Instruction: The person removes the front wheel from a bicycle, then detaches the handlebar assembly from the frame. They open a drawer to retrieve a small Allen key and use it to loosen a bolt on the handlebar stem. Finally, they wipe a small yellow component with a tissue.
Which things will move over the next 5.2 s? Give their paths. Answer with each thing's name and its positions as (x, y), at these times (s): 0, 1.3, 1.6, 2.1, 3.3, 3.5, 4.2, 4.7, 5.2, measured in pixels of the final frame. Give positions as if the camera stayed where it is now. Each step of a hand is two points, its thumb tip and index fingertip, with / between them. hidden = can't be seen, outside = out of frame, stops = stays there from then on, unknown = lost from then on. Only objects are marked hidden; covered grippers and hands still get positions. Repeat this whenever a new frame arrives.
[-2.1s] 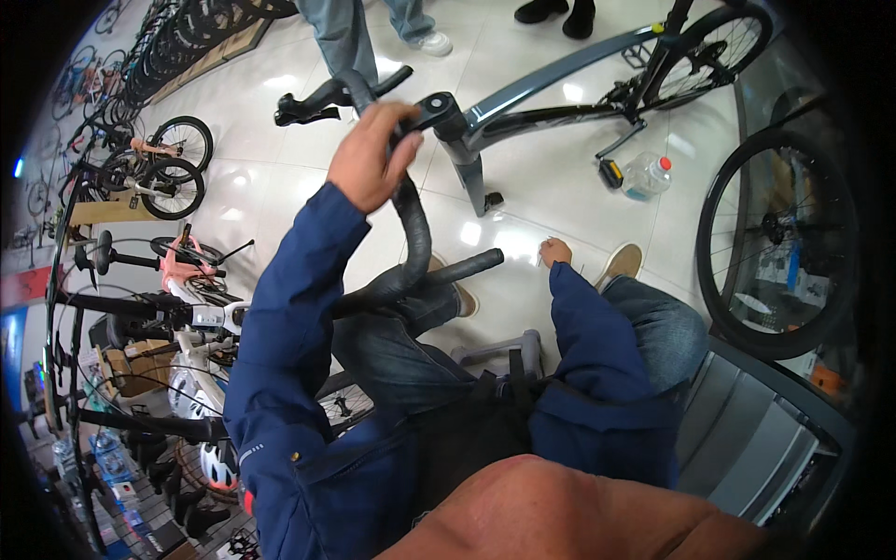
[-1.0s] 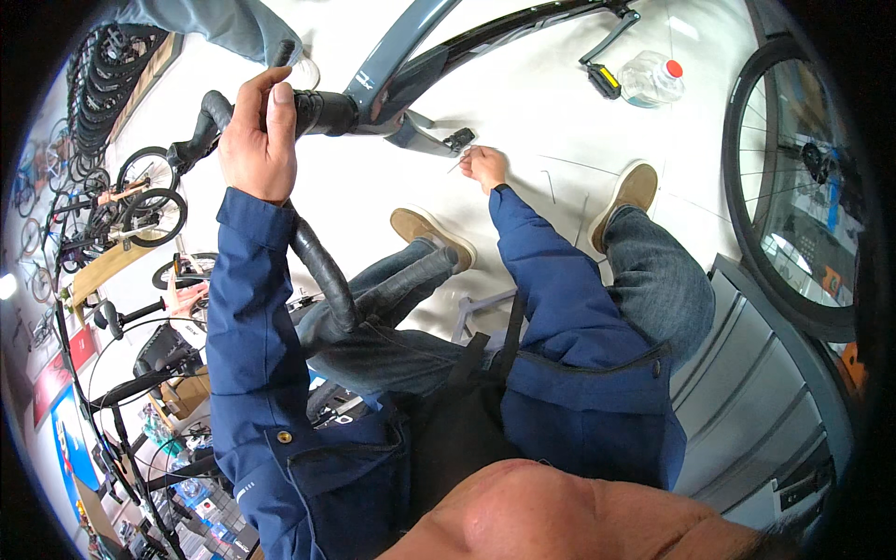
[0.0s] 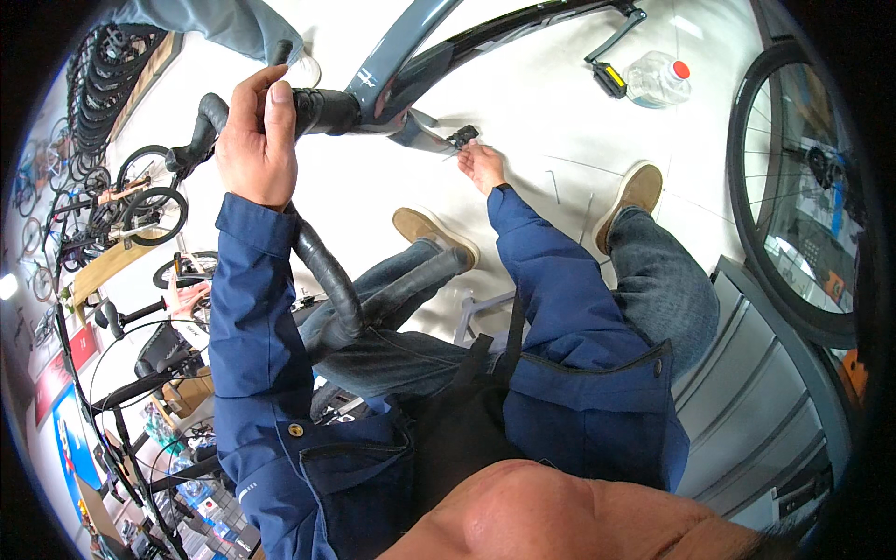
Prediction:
grey-blue road bicycle without front wheel: (469, 45) (453, 36) (452, 37) (460, 42) (454, 35) stops
small silver Allen key: (459, 153) hidden (477, 148) (484, 134) (477, 144) (483, 137) (468, 151) (488, 136) (451, 157)
left hand: (283, 84)/(282, 72) (318, 87)/(296, 82) (312, 83)/(290, 80) (328, 94)/(300, 90) (302, 75)/(287, 75) stops
right hand: (464, 147)/(461, 150) (470, 151)/(472, 151) (483, 146)/(483, 142) (494, 125)/(494, 125) (485, 139)/(482, 138) (500, 128)/(488, 127) (471, 151)/(465, 149) (503, 126)/(492, 122) (454, 166)/(449, 165)

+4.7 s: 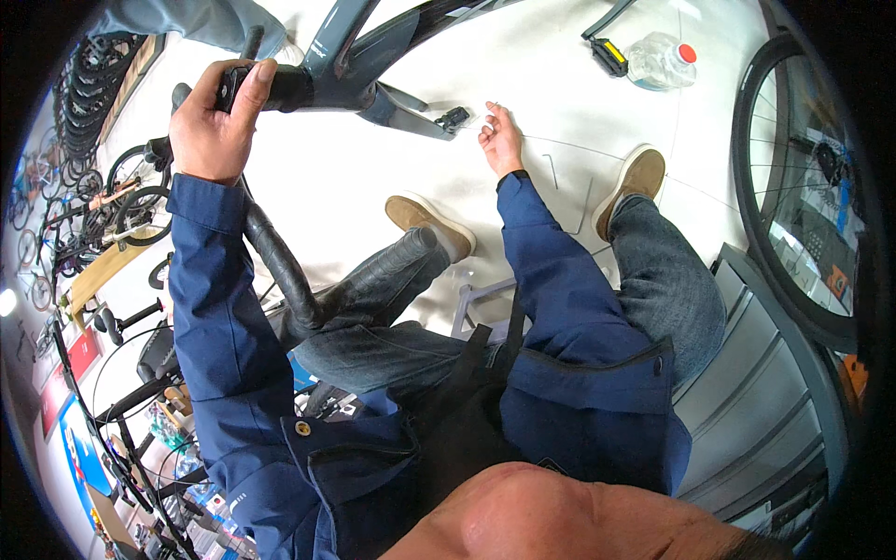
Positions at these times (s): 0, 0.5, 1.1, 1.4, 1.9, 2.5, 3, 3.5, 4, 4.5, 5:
small silver Allen key: (480, 119) (443, 141) (455, 140) (460, 129) (485, 115) (451, 141) (478, 115) (465, 131) (466, 132) (480, 115) (488, 114)
right hand: (496, 108)/(485, 104) (446, 151)/(440, 149) (444, 145)/(444, 154) (467, 129)/(462, 127) (478, 110)/(456, 114) (446, 144)/(438, 146) (491, 107)/(477, 104) (464, 133)/(459, 126) (464, 138)/(458, 130) (472, 131)/(469, 119) (476, 122)/(470, 119)

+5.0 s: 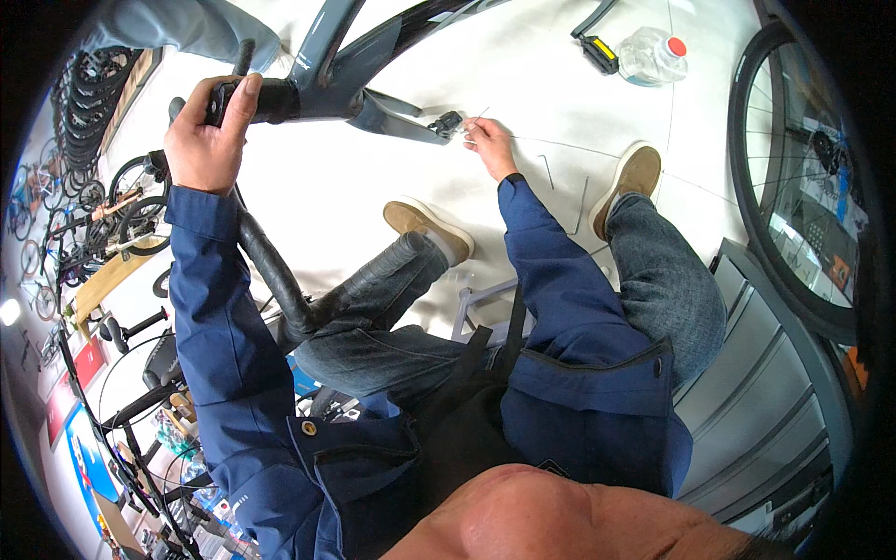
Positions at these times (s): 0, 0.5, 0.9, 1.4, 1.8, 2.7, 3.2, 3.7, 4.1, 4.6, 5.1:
grey-blue road bicycle without front wheel: (424, 18) (423, 19) (426, 18) (424, 18) (419, 22) (414, 32) (413, 36) (418, 42) (425, 43) (416, 51) (408, 52)
small silver Allen key: (479, 118) (465, 119) hidden hidden hidden hidden (541, 176) stops
small black brake pad: hidden hidden hidden hidden hidden hidden (453, 118) (576, 115) (582, 108) (585, 104) (588, 99)
small black brake pad: hidden hidden hidden hidden hidden hidden (453, 121) (578, 117) (584, 111) (585, 116) (586, 122)
left hand: (258, 81)/(246, 86) (258, 80)/(245, 86) (254, 82)/(244, 86) (259, 81)/(248, 87) (262, 83)/(247, 88) (291, 103)/(266, 102) (295, 110)/(269, 108) (291, 109)/(269, 106) (288, 109)/(267, 106) stops
right hand: (470, 125)/(464, 122) (462, 128)/(459, 133) (449, 128)/(452, 135) (452, 146)/(455, 145) (519, 162)/(525, 162) (457, 124)/(450, 116) (468, 111)/(463, 105) (578, 113)/(581, 109) (587, 103)/(589, 105) (570, 110)/(567, 104) (506, 176)/(505, 176)

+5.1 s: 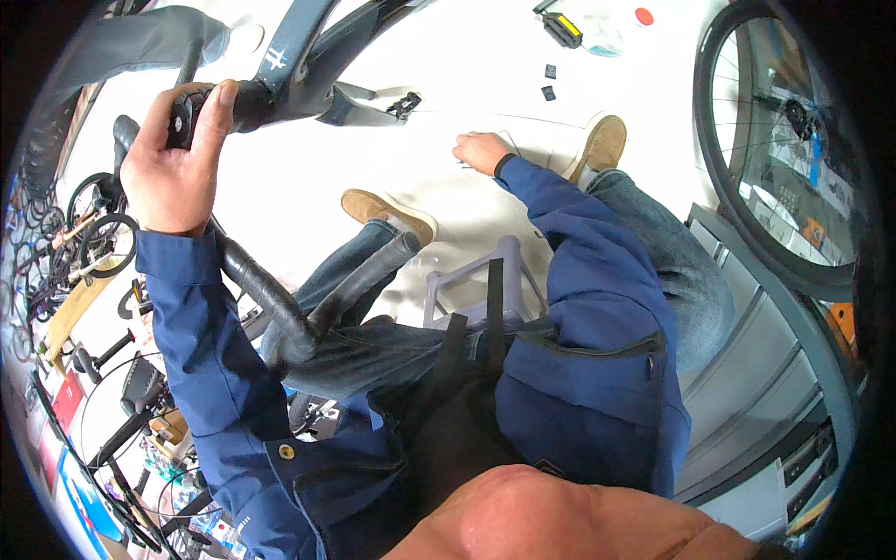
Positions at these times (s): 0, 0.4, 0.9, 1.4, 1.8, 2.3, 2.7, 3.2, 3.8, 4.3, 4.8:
grey-blue road bicycle without front wheel: (367, 22) (371, 15) (366, 16) outside outside stops
small metal brake pad spring clip: (458, 158) (540, 111) (586, 103) (560, 134) hidden hidden hidden hidden hidden hidden hidden
left hand: (229, 93)/(209, 92) (214, 94)/(201, 94) (217, 94)/(202, 94) (230, 75)/(211, 62) (211, 110)/(179, 77) (375, 440)/(369, 426) (371, 373)/(390, 349) (421, 268)/(426, 255) (458, 259)/(464, 250) (464, 256)/(469, 247) (466, 261)/(471, 253)
right hand: (466, 155)/(465, 154) (502, 111)/(503, 110) (560, 101)/(568, 94) (561, 58)/(547, 65) (461, 70)/(448, 105) (348, 394)/(346, 368) (406, 376)/(399, 362) (669, 256)/(662, 225) (674, 221)/(662, 212) (639, 210)/(637, 199) (636, 218)/(635, 205)

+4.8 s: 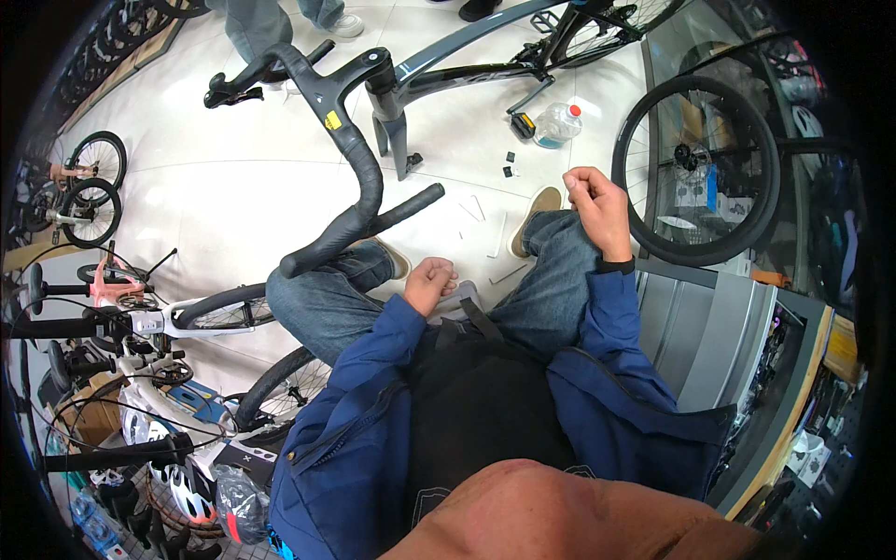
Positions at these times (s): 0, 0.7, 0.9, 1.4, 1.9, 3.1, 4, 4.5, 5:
small yellow plastic bleed block: hidden hidden hidden hidden hidden (781, 503) (768, 375) (669, 214) (571, 183)
white tissue: hidden hidden hidden hidden hidden hidden hidden (809, 441) (765, 372)
left hand: (447, 267)/(449, 266) (443, 262)/(445, 257) (459, 249)/(461, 244) (455, 223)/(455, 223) (456, 238)/(457, 241) (482, 209)/(484, 209) (771, 364)/(767, 363) (665, 209)/(662, 206) (548, 186)/(556, 176)
right hand: (569, 180)/(568, 180) (591, 182)/(588, 177) (611, 215)/(612, 210) (624, 461)/(646, 448) (671, 527)/(684, 524) (776, 512)/(787, 504) (812, 417)/(823, 398) (825, 432)/(821, 445) unknown

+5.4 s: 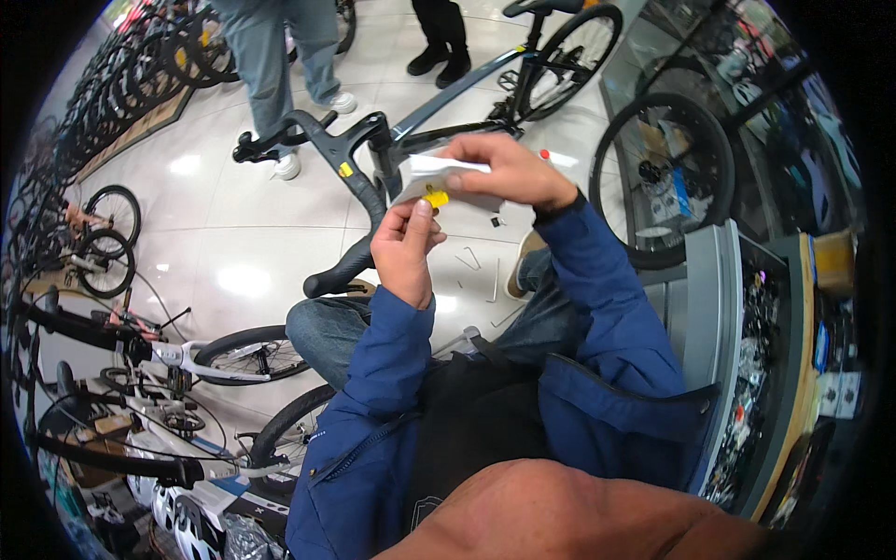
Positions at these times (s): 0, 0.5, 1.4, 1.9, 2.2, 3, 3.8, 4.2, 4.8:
small yellow plastic bleed block: (435, 199) (451, 185) (478, 165) hidden hidden hidden hidden hidden hidden
white tissue: (434, 174) (450, 204) (483, 185) (473, 157) (485, 160) (493, 177) (476, 198) (465, 193) (469, 206)
left hand: (418, 204)/(427, 203) (443, 199)/(439, 196) (471, 211)/(461, 189) (463, 155)/(461, 147) (480, 173)/(471, 148) (473, 190)/(476, 176) (465, 211)/(462, 204) (456, 205)/(453, 196) (459, 213)/(456, 205)
right hand: (448, 179)/(437, 169) (463, 193)/(446, 178) (495, 158)/(482, 150) (482, 180)/(482, 156) (494, 167)/(490, 149) (494, 179)/(486, 163) (484, 197)/(472, 182) (480, 194)/(471, 174) (484, 204)/(472, 187)

